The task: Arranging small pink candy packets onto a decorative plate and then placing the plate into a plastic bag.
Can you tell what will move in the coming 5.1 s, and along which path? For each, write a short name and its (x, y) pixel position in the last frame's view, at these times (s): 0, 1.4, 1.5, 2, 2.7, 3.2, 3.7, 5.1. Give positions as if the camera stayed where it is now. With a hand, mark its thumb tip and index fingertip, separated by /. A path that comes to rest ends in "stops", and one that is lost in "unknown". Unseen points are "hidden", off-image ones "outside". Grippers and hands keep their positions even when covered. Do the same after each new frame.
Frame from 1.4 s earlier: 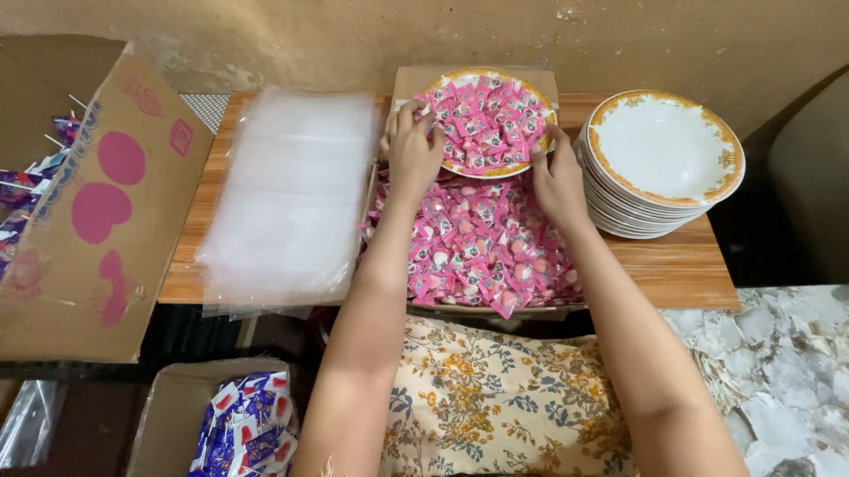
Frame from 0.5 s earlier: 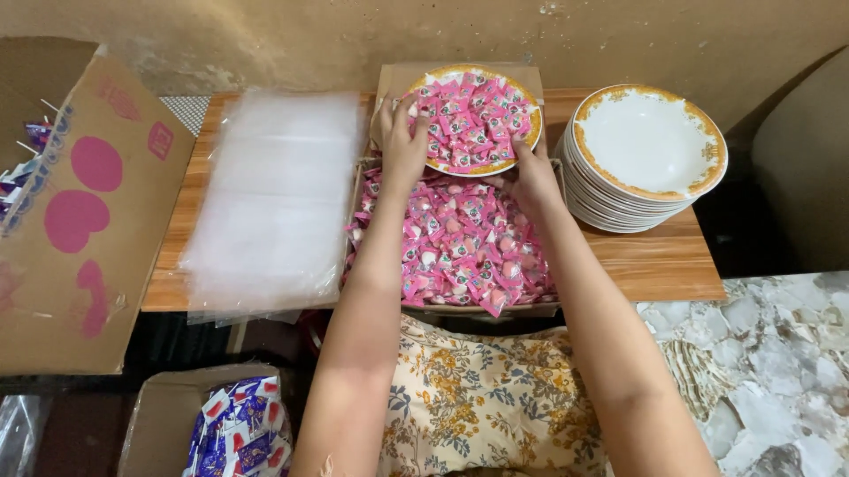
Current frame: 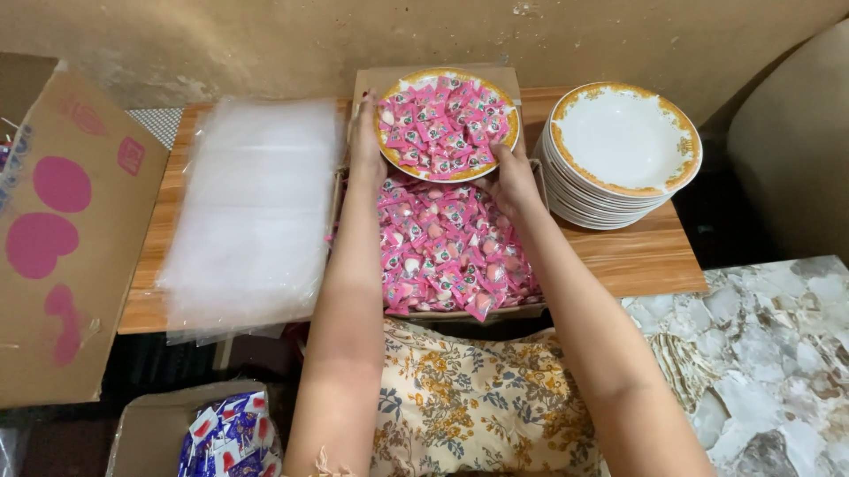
gold-rimmed plate of pink candy packets: (447, 125) (430, 136) (431, 135) (438, 136) (445, 128) (441, 129) (447, 116) (458, 111)
clear plastic bag: hidden hidden hidden (434, 98) (440, 99) (434, 99) (440, 99) (453, 103)
left hand: (366, 100)/(376, 91) (359, 113)/(359, 108) (362, 115)/(364, 107) (371, 125)/(367, 108) (378, 137)/(382, 117) (370, 135)/(370, 131) (382, 133)/(381, 131) (403, 148)/(398, 141)
right hand: (497, 146)/(506, 127) (469, 166)/(487, 159) (471, 166)/(491, 158) (476, 164)/(494, 153) (466, 157)/(492, 154) (493, 140)/(511, 131) (475, 148)/(509, 145) (454, 153)/(501, 147)

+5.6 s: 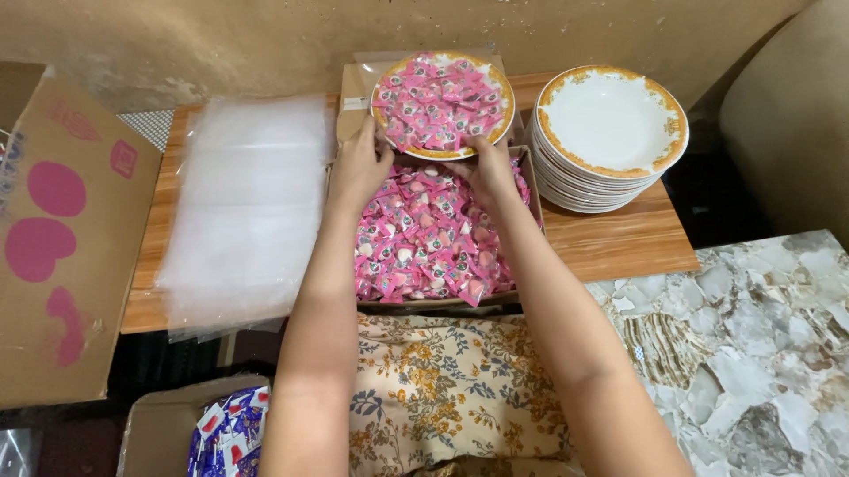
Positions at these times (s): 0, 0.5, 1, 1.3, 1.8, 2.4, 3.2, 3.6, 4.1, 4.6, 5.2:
gold-rimmed plate of pink candy packets: (442, 105) (449, 99) (443, 101) (436, 105) (442, 104) (451, 101) (455, 97) (451, 92) (396, 136) stops
clear plastic bag: (435, 99) (441, 106) (438, 109) (431, 113) (439, 118) (454, 144) (455, 142) (456, 141) (449, 147) (443, 155) (442, 152)
left hand: (387, 150)/(379, 142) (398, 174)/(394, 164) (394, 177)/(392, 169) (395, 145)/(387, 150) (391, 162)/(379, 144) (395, 188)/(397, 166) (393, 167)/(383, 144) (387, 168)/(381, 152) (391, 164)/(377, 143) (359, 132)/(350, 125) (367, 145)/(367, 144)
right hand: (470, 134)/(494, 124) (463, 136)/(486, 128) (455, 139)/(486, 129) (479, 130)/(497, 118) (473, 137)/(496, 124) (467, 134)/(490, 130) (473, 133)/(493, 124) (474, 135)/(491, 133) (409, 230)/(405, 230) (501, 133)/(500, 118) (507, 145)/(510, 152)

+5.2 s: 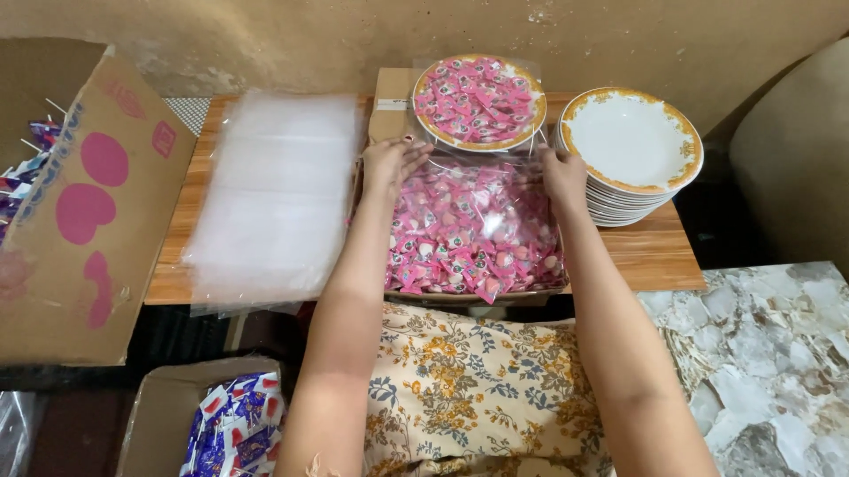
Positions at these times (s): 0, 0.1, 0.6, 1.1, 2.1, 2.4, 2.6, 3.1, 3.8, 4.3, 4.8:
gold-rimmed plate of pink candy packets: (479, 102) (479, 102) (479, 102) (479, 102) (453, 130) (462, 134) (467, 135) (456, 129) (509, 131) (593, 145) (783, 215)
clear plastic bag: (475, 150) (474, 154) (458, 165) (457, 165) (464, 130) (473, 132) (477, 134) (463, 128) (509, 131) (583, 145) (763, 216)
left hand: (405, 139)/(403, 138) (401, 141)/(399, 138) (377, 149)/(378, 146) (429, 166)/(425, 166) (443, 147)/(413, 149) (445, 141)/(423, 144) (452, 149)/(427, 142) (438, 154)/(407, 132) (479, 165)/(448, 134) (522, 171)/(488, 122) (681, 183)/(674, 168)
right hand: (537, 147)/(537, 155) (547, 146)/(539, 160) (527, 159)/(519, 168) (518, 159)/(517, 165) (527, 152)/(531, 159) (544, 165)/(541, 162) (557, 165)/(552, 170) (545, 163)/(540, 155) (584, 134)/(573, 138) (643, 177)/(660, 151) (771, 280)/(818, 260)

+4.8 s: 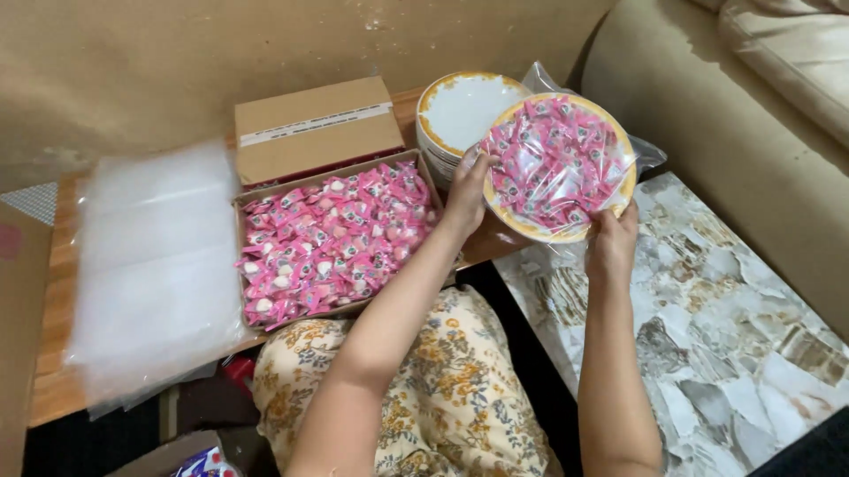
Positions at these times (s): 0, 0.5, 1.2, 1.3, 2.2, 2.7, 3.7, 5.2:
gold-rimmed plate of pink candy packets: (557, 166) (658, 187) (666, 173) (671, 177) (565, 241) stops
clear plastic bag: (560, 168) (665, 188) (670, 172) (674, 175) (564, 241) stops
empty white gold-rimmed plate: (474, 113) (474, 113) (474, 113) (474, 113) (474, 113) (465, 103) (399, 119) (307, 155)
left hand: (500, 157)/(494, 146) (590, 167)/(588, 174) (609, 156)/(602, 161) (612, 161)/(594, 161) (531, 107)/(531, 94) (441, 128)/(415, 110) (350, 141)/(319, 127) (219, 276)/(202, 255)
right hand: (592, 216)/(617, 191) (676, 239)/(699, 219) (677, 224)/(698, 215) (680, 226)/(704, 218) (646, 166)/(660, 150) (489, 117)/(523, 121) (442, 132)/(463, 106) (286, 191)/(281, 173)

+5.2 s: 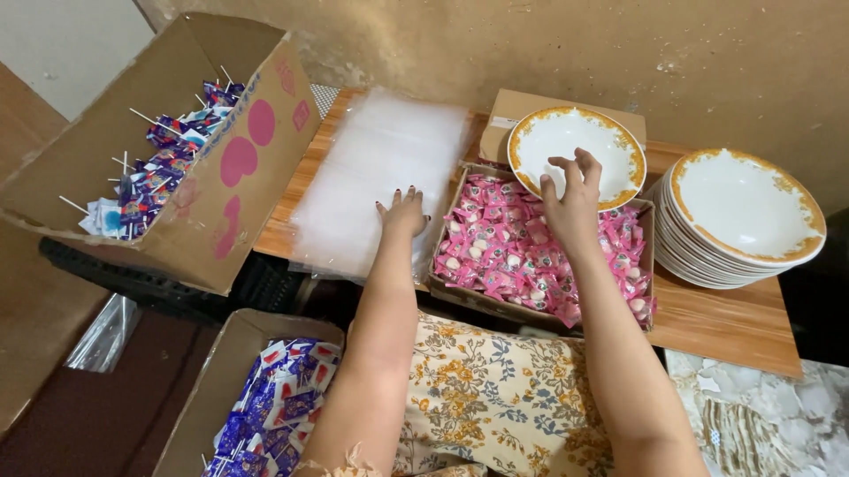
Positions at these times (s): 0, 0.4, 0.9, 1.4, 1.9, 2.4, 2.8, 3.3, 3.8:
clear plastic bag: (379, 183) (382, 181) (388, 174) (495, 157) (546, 161) (582, 164) (572, 148) (561, 150) (564, 151)
left hand: (424, 218)/(419, 194) (419, 202)/(419, 195) (422, 158)/(428, 153) (513, 192)/(535, 191) (540, 205)/(563, 197) (524, 206)/(531, 201) (491, 153)/(496, 149) (482, 160)/(488, 155) (504, 158)/(505, 139)
right hand: (543, 180)/(550, 162) (556, 180)/(562, 166) (571, 173)/(570, 165) (591, 157)/(583, 145) (613, 153)/(617, 139) (703, 164)/(702, 151) (690, 180)/(695, 177) (639, 186)/(647, 168) (636, 196)/(639, 192)

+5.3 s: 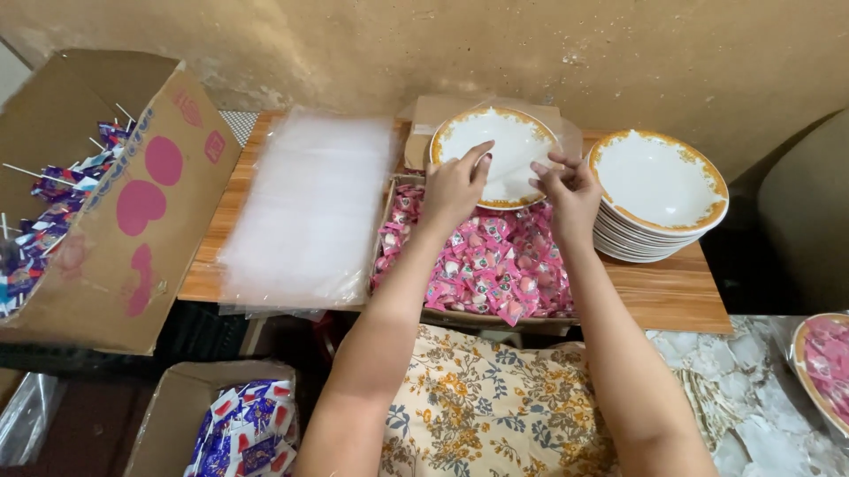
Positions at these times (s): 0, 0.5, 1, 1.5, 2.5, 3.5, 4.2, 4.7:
empty white gold-rimmed plate: (496, 158) (496, 158) (496, 158) (496, 158) (496, 158) (496, 158) (502, 161) (511, 241)
clear plastic bag: (496, 146) (496, 142) (480, 136) (518, 143) (483, 111) (490, 127) (490, 124) (485, 132)
left hand: (490, 159)/(496, 146) (491, 170)/(508, 157) (432, 147)/(433, 100) (472, 175)/(500, 118) (430, 129)/(411, 104) (431, 145)/(431, 135) (448, 145)/(437, 132) (455, 152)/(440, 135)
right hand: (540, 168)/(552, 157) (520, 175)/(546, 141) (554, 168)/(561, 149) (570, 168)/(600, 137) (529, 181)/(538, 157) (547, 177)/(583, 158) (544, 187)/(560, 170) (569, 216)/(558, 201)

